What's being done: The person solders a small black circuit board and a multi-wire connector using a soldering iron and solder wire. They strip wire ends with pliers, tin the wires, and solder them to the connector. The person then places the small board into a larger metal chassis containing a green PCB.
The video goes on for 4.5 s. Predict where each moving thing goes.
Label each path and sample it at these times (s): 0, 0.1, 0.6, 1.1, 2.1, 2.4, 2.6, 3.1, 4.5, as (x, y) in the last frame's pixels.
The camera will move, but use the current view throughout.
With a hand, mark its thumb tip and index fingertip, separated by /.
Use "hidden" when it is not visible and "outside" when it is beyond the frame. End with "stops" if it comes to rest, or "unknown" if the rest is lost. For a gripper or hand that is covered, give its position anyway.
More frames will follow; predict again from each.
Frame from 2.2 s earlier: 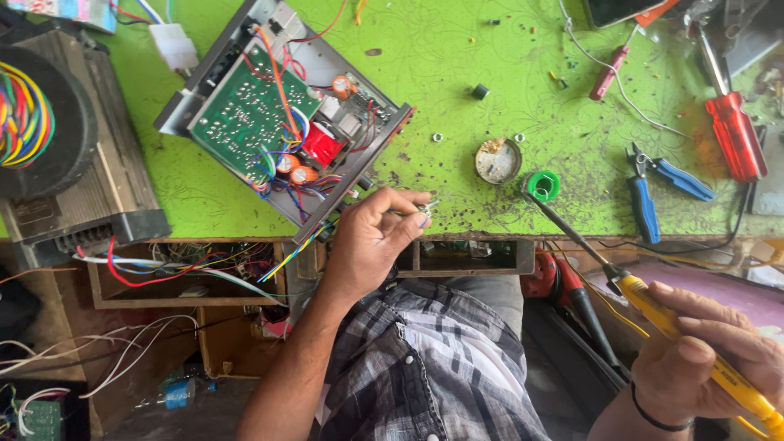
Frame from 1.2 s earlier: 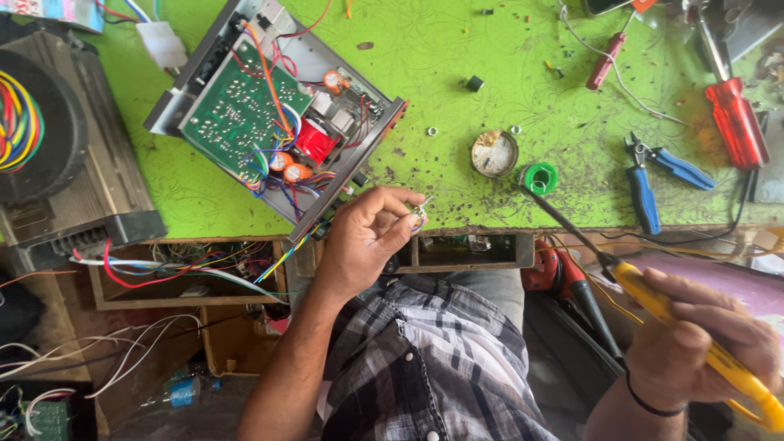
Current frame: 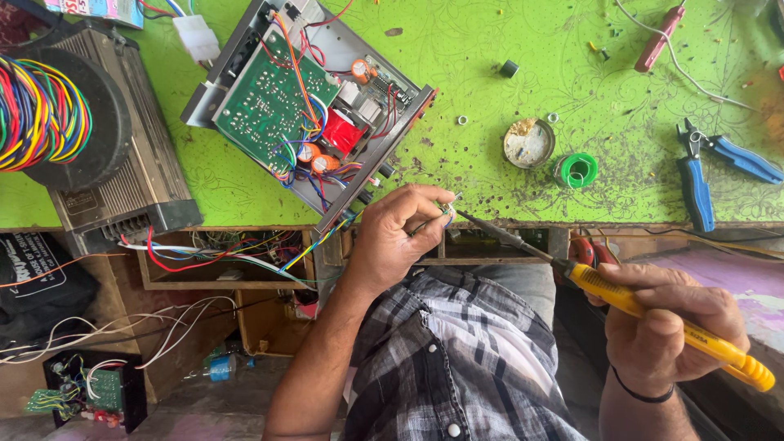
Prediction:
right hand: (666, 323)/(667, 298) (661, 321)/(661, 298) (655, 313)/(646, 290) (654, 317)/(644, 294) (670, 316)/(655, 289) stops

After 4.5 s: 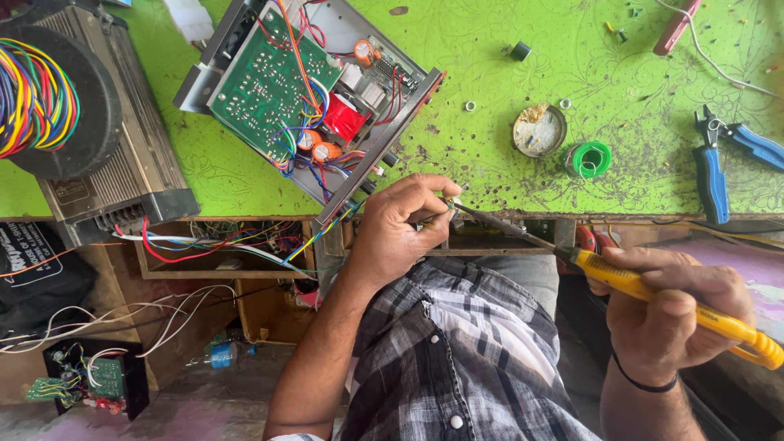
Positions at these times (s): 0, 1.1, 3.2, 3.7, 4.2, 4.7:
small metal potentiometer with wires: (448, 203) (449, 203) (254, 131) (295, 146) (313, 149) (412, 139)
small black circuit board module: hidden hidden (390, 229) (422, 213) (453, 191) (515, 238)
left hand: (449, 214)/(438, 216) (449, 214)/(440, 215) (247, 169)/(244, 94) (319, 169)/(275, 109) (340, 162)/(311, 131) (418, 157)/(406, 120)
right hand: (683, 309)/(667, 278) (681, 301)/(666, 274) (618, 227)/(774, 149) (482, 157)/(476, 136) (505, 134)/(491, 114) (548, 178)/(531, 161)

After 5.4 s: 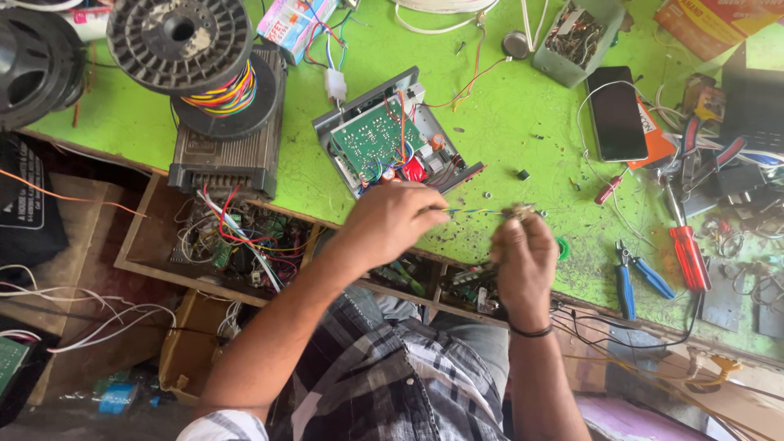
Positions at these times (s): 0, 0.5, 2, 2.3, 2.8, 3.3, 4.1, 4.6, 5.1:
small metal potentiometer with wires: (519, 213) (520, 216) (469, 211) (462, 207) hidden hidden hidden hidden (427, 149)
small black circuit board module: (473, 274) (468, 294) (459, 278) (439, 256) (442, 244) (446, 230) (463, 218) (469, 220) (471, 223)
left hand: (446, 217)/(440, 209) (463, 191)/(458, 184) (441, 185)/(451, 181) (410, 150)/(407, 156) (374, 121)/(366, 113) (371, 89)/(365, 87) (431, 162)/(447, 146) (445, 159)/(448, 146) (442, 154)/(440, 134)
right hand: (506, 216)/(500, 211) (520, 222)/(512, 214) (485, 203)/(461, 194) (471, 218)/(473, 207) (436, 206)/(450, 190) (434, 237)/(447, 212) (471, 217)/(467, 196) (472, 220)/(473, 193) (481, 225)/(480, 194)

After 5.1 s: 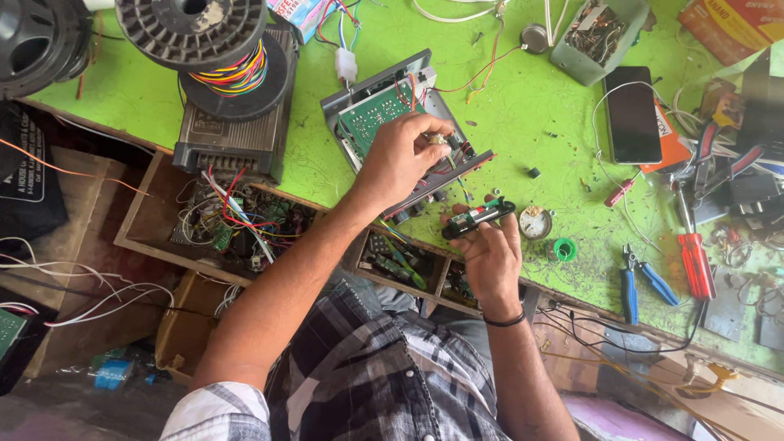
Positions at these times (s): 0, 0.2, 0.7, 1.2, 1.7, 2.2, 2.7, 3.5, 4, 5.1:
small black circuit board module: (478, 218) (478, 218) (477, 215) (441, 243) (415, 245) (445, 229) (432, 237) (449, 243) (439, 245) (470, 218)
left hand: (452, 147)/(451, 126) (452, 143)/(450, 127) (450, 143)/(450, 126) (453, 152)/(470, 152) (436, 179)/(449, 167) (429, 169)/(445, 161) (426, 164)/(429, 164) (430, 171)/(441, 164) (427, 170)/(447, 168) (429, 170)/(446, 169)
right hand: (486, 221)/(487, 189) (487, 219)/(487, 187) (485, 212)/(484, 192) (430, 245)/(439, 223) (410, 242)/(406, 233) (447, 220)/(446, 209) (436, 221)/(434, 214) (451, 226)/(450, 216) (441, 222)/(440, 216) (460, 202)/(473, 185)

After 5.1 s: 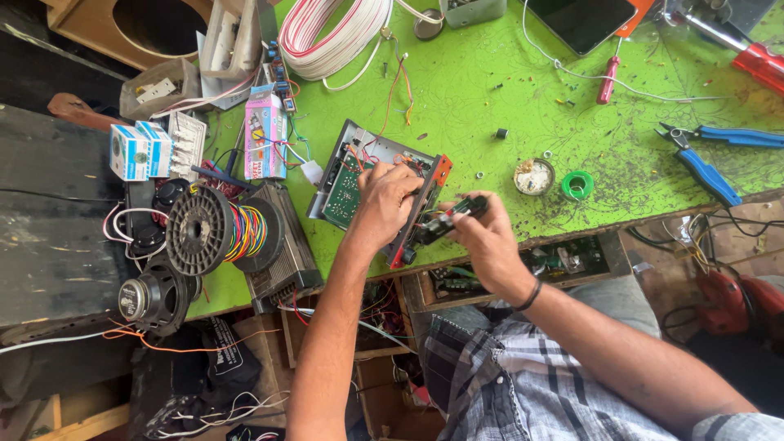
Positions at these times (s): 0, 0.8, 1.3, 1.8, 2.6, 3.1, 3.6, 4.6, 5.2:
small black circuit board module: (451, 219) (456, 230) (456, 230) (459, 235) (440, 254) stops
left hand: (417, 193)/(430, 181) (422, 192)/(427, 187) (421, 188)/(423, 166) (418, 185)/(431, 148) (426, 183)/(429, 141) (430, 188)/(443, 128) (432, 186)/(453, 126) (444, 176)/(436, 135) (446, 190)/(440, 153)
right hand: (446, 206)/(450, 183) (447, 214)/(450, 195) (445, 217)/(447, 196) (453, 224)/(456, 189) (435, 195)/(438, 189) (428, 196)/(436, 181) (436, 192)/(442, 186) (445, 193)/(456, 187) (578, 144)/(575, 129)

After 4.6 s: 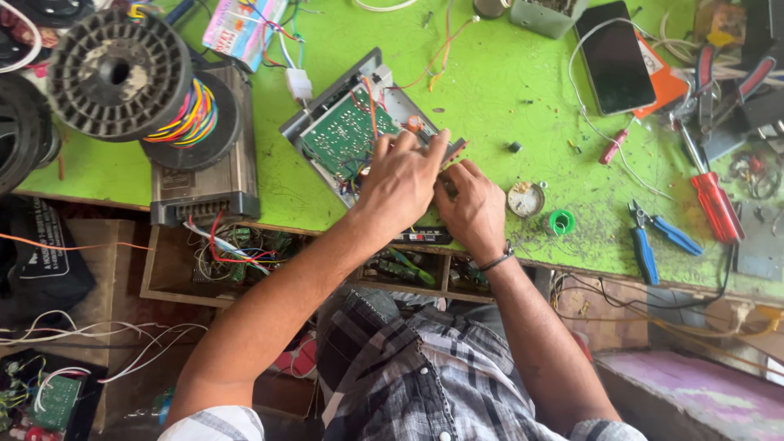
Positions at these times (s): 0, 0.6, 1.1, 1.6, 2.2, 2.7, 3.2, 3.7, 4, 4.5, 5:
left hand: (434, 159)/(448, 115) (427, 173)/(441, 135) (428, 172)/(441, 134) (432, 174)/(442, 144) (430, 173)/(440, 150) stops
right hand: (429, 176)/(441, 175) (556, 187)/(560, 172) (534, 184)/(538, 178) (442, 180)/(444, 175) (435, 184)/(443, 172) (436, 189)/(440, 177) (434, 188)/(442, 177) (433, 189)/(441, 178) (434, 187)/(444, 176) (436, 188)/(442, 180) (436, 185)/(441, 183)

